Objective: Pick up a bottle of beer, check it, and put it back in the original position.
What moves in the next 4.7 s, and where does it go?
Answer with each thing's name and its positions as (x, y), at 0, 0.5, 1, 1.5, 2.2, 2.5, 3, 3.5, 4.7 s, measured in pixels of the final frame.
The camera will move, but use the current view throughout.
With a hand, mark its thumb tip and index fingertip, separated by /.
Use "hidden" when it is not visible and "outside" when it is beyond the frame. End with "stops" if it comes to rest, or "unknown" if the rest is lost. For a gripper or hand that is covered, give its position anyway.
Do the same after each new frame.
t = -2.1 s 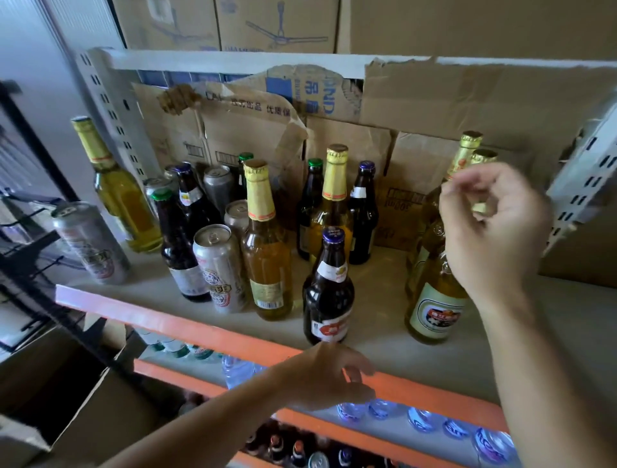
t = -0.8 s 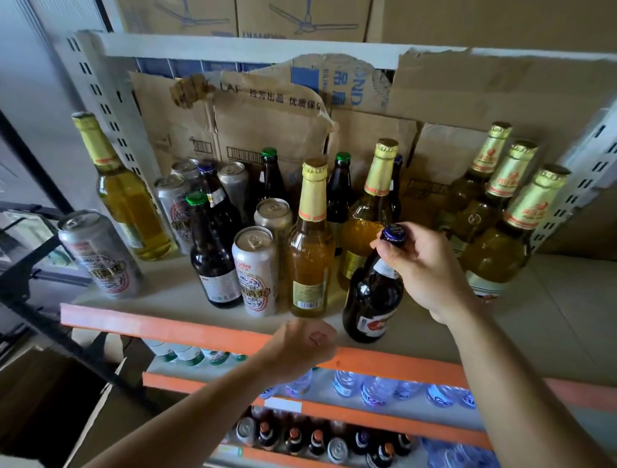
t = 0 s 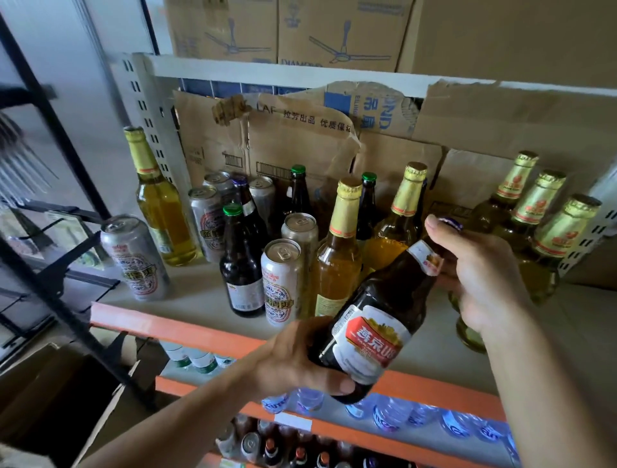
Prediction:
dark beer bottle with blue cap and red-white label: (382, 314) (303, 313) (213, 297) (198, 273) (185, 262) stops
left hand: (354, 379)/(361, 347) (245, 383)/(273, 339) (153, 374)/(177, 318) (172, 332)/(176, 294) (166, 313)/(156, 323) (184, 313)/(192, 315) (286, 343)/(289, 347) (353, 357)/(362, 362) (398, 328)/(399, 329)
right hand: (424, 217)/(418, 232) (324, 229)/(314, 238) (214, 209)/(225, 234) (177, 200)/(179, 218) (151, 210)/(172, 215) (172, 208)/(185, 189) (280, 251)/(273, 261) (395, 286)/(388, 294) (432, 249)/(432, 242)

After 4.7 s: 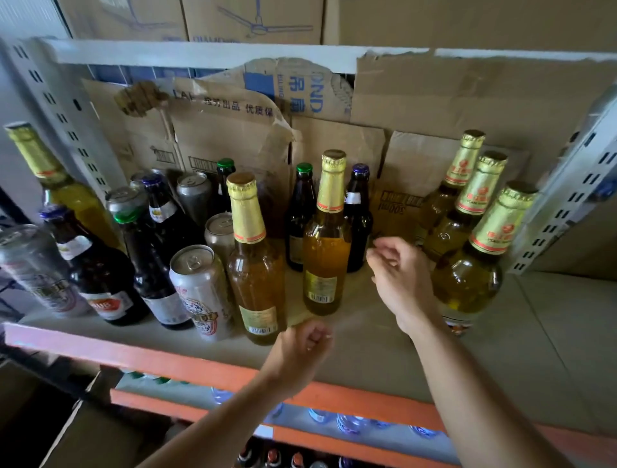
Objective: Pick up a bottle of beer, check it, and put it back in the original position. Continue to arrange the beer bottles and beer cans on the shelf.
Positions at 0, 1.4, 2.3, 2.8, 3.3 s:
golden beer bottle with gold foil neck: (327, 241) (317, 242) (347, 253) (340, 250) (344, 254)
left hand: (334, 337)/(337, 337) (272, 177)/(283, 174) (266, 174)/(276, 181) (257, 174)/(262, 156) (268, 181)/(263, 175)
right hand: (369, 247)/(371, 239) (322, 170)/(320, 162) (333, 186)/(342, 195) (318, 178)/(348, 209) (334, 199)/(352, 221)

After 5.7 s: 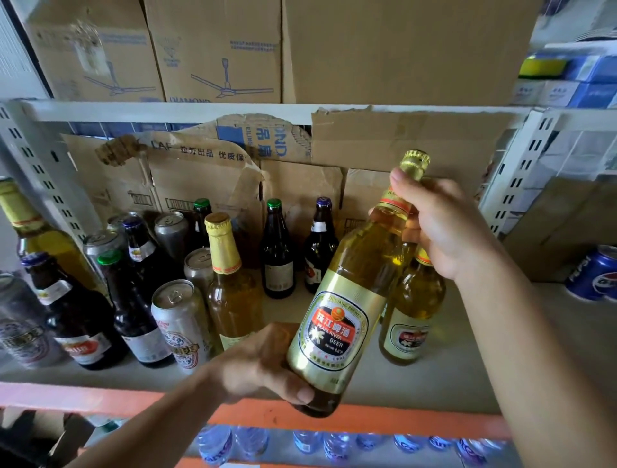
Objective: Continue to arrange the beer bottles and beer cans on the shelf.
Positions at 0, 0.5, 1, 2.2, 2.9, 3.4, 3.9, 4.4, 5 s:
golden beer bottle with gold foil neck: (355, 290) (379, 320) (464, 331) (480, 250) (478, 234) (459, 231) (457, 233) (446, 215) (446, 215)
right hand: (385, 166)/(384, 188) (422, 195)/(419, 207) (498, 218)/(503, 222) (468, 186)/(466, 191) (452, 181)/(453, 191) (436, 185)/(439, 195) (437, 188)/(439, 198) (464, 218)/(458, 221) (481, 187)/(482, 183)

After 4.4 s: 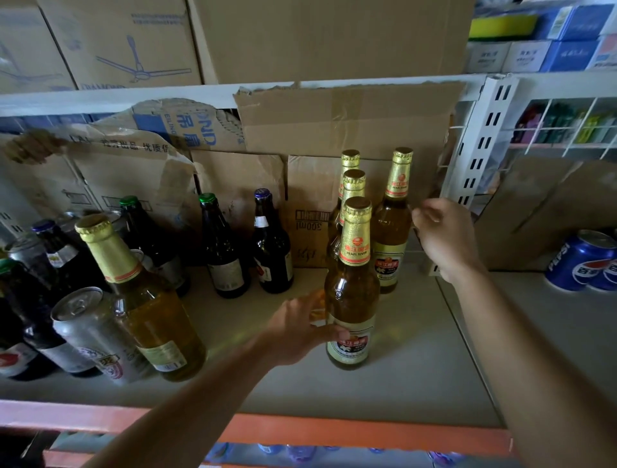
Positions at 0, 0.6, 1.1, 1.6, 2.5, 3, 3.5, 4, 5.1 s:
golden beer bottle with gold foil neck: (147, 304) (147, 304) (147, 304) (148, 305) (235, 266) (254, 264) (292, 253) hidden (422, 252)
left hand: (352, 331)/(343, 295) (269, 356)/(271, 346) (156, 380)/(164, 374) (150, 395)/(156, 355) (198, 381)/(208, 316) (198, 390)/(210, 352) (230, 381)/(243, 343) unknown
right hand: (415, 207)/(411, 210) (375, 174)/(370, 170) (178, 219)/(178, 219) (82, 250)/(109, 243) (225, 178)/(225, 189) (220, 137)/(232, 144) (280, 125)/(295, 145) unknown

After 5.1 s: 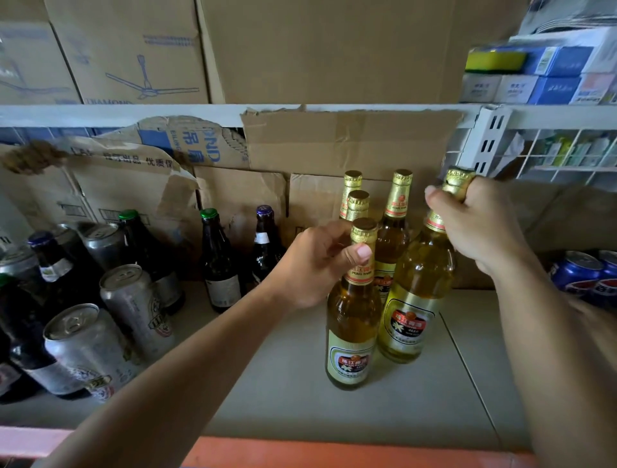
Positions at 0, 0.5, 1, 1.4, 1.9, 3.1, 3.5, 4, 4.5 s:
golden beer bottle with gold foil neck: (422, 272) (410, 270) (401, 270) (401, 271) (400, 270) hidden hidden hidden hidden
left hand: (377, 243)/(367, 241) (367, 246)/(374, 243) (365, 245)/(376, 238) (364, 248)/(375, 239) (363, 246)/(372, 241) (142, 405)/(155, 402) (24, 431)/(39, 432) (27, 426)/(49, 427) (43, 419)/(49, 425)
right hand: (426, 185)/(438, 213) (400, 192)/(414, 216) (388, 205)/(394, 216) (390, 203)/(397, 214) (390, 208)/(393, 211) (163, 246)/(157, 250) (43, 292)/(65, 295) (28, 357)/(71, 309) (22, 346)/(73, 307)

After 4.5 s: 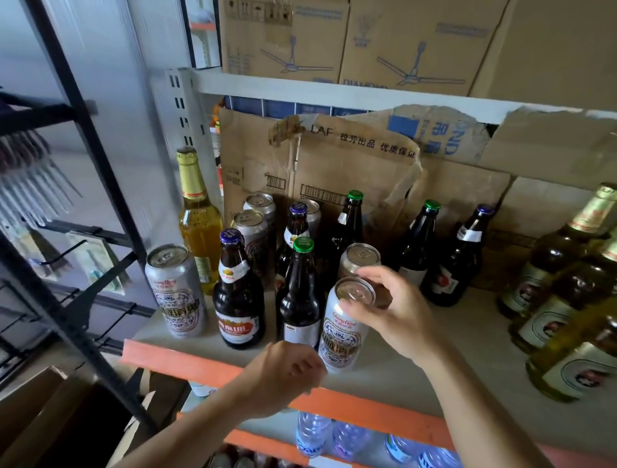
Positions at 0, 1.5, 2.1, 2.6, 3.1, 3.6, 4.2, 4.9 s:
dark beer bottle with blue cap and red-white label: (237, 295) (240, 295) (229, 303) (232, 323) (267, 326) (361, 330) (451, 318) (466, 300)
left hand: (317, 371)/(321, 377) (217, 361)/(217, 373) (207, 395)/(219, 333) (208, 414)/(235, 364) (237, 436)/(269, 377) (360, 444)/(366, 384) (479, 396)/(436, 344) (401, 266)/(398, 240)
right hand: (342, 305)/(349, 275) (215, 262)/(223, 252) (197, 229)/(208, 250) (198, 225)/(201, 249) (229, 222)/(235, 241) (376, 225)/(362, 241) (500, 231)/(490, 250) (501, 244)/(498, 256)

